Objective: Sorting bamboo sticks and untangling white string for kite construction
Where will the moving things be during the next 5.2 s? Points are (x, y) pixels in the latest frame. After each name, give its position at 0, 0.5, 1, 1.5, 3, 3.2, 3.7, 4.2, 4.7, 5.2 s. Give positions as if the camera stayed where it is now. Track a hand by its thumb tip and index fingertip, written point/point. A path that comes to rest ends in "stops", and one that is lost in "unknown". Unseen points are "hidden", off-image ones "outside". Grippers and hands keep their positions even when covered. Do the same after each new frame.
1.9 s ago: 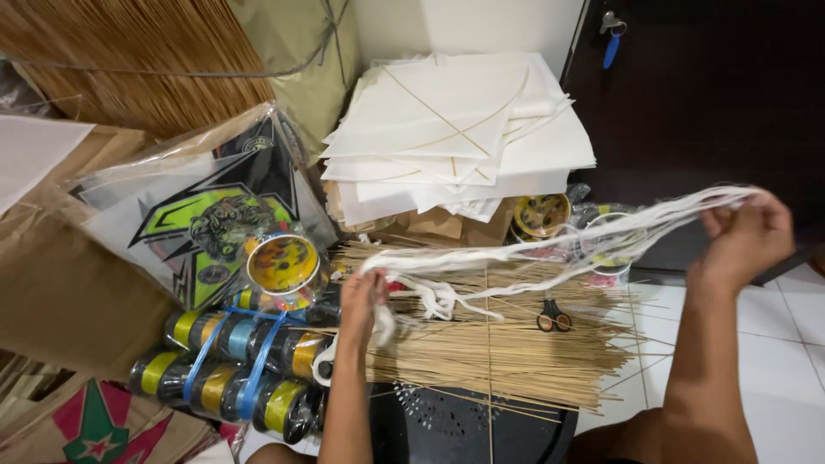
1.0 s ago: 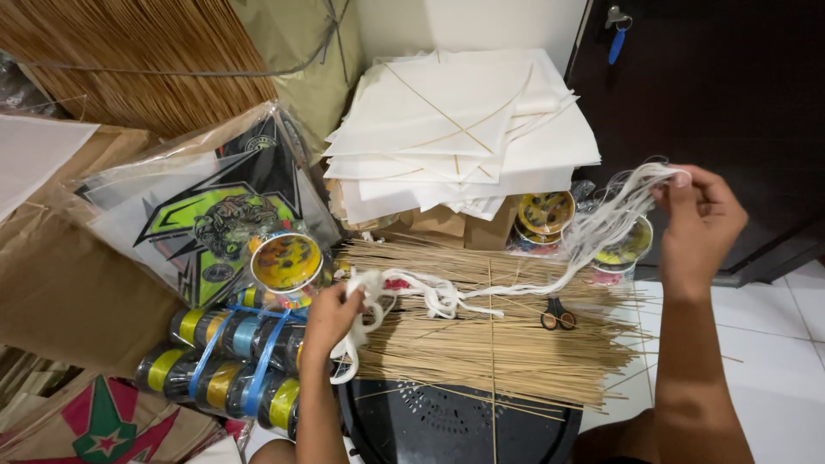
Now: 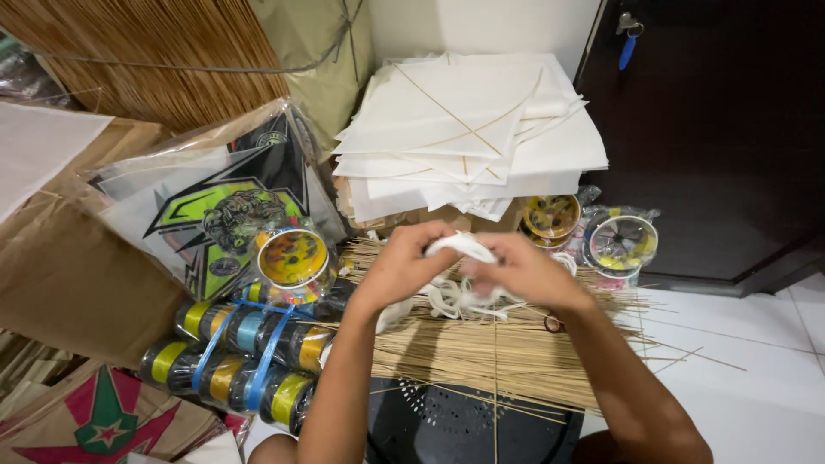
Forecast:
bundle of white string: (462, 268) (508, 243) (479, 275) (460, 281) (407, 303) (400, 299) (372, 277) (410, 235) (453, 236) (454, 232)
left hand: (460, 255)/(463, 251) (412, 276)/(408, 283) (480, 271)/(478, 278) (415, 315)/(402, 318) (229, 266)/(224, 261) (246, 238)/(228, 230) (301, 212)/(299, 207) (398, 216)/(376, 159) (416, 186)/(411, 195) (448, 187)/(455, 190)
right hand: (466, 269)/(452, 261) (704, 163)/(684, 182) (501, 301)/(501, 212) (483, 260)/(476, 268) (436, 363)/(430, 334) (431, 359)/(429, 342) (397, 332)/(407, 271) (405, 231)/(403, 210) (446, 228)/(458, 143) (514, 242)/(479, 225)

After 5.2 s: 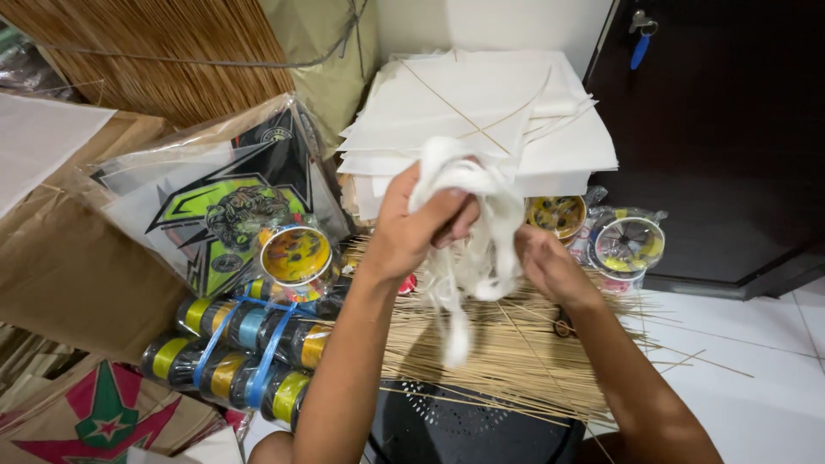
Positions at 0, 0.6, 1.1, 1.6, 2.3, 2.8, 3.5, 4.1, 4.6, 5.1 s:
bundle of white string: (470, 232) (377, 187) (381, 197) (379, 216) (423, 224) (410, 234) (404, 230) (413, 246) (448, 257) (474, 268)
left hand: (465, 186)/(471, 189) (293, 129)/(303, 123) (312, 139)/(326, 129) (319, 163)/(326, 160) (426, 208)/(393, 134) (389, 189)/(397, 196) (380, 177)/(384, 190) (404, 191)/(409, 205) (442, 206)/(444, 219) (467, 220)/(473, 226)
right hand: (526, 242)/(489, 224) (486, 304)/(479, 298) (454, 290)/(463, 235) (447, 223)/(435, 213) (467, 170)/(470, 122) (482, 242)/(485, 222) (493, 289)/(494, 280) (500, 263)/(496, 263) (559, 264)/(561, 264) (614, 267)/(615, 263)

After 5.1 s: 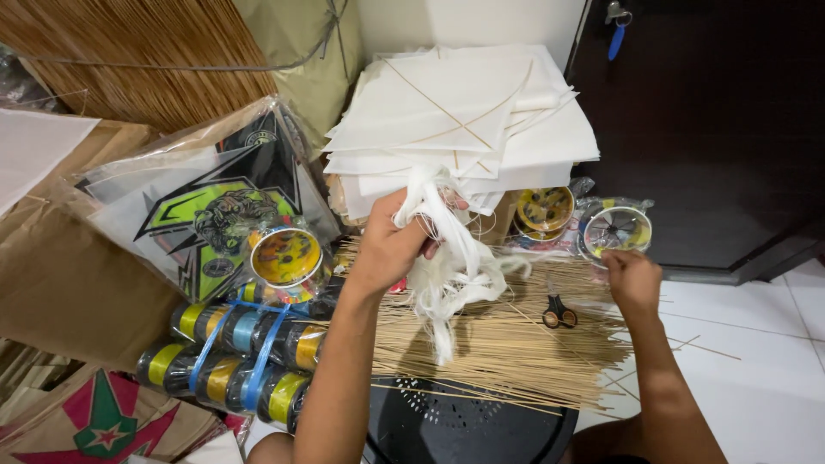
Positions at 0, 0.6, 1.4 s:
bundle of white string: (449, 258) (471, 257) (421, 243)
left hand: (440, 211)/(446, 217) (477, 198)/(490, 213) (388, 172)/(406, 182)
right hand: (601, 255)/(602, 252) (557, 288)/(552, 249) (548, 263)/(540, 249)

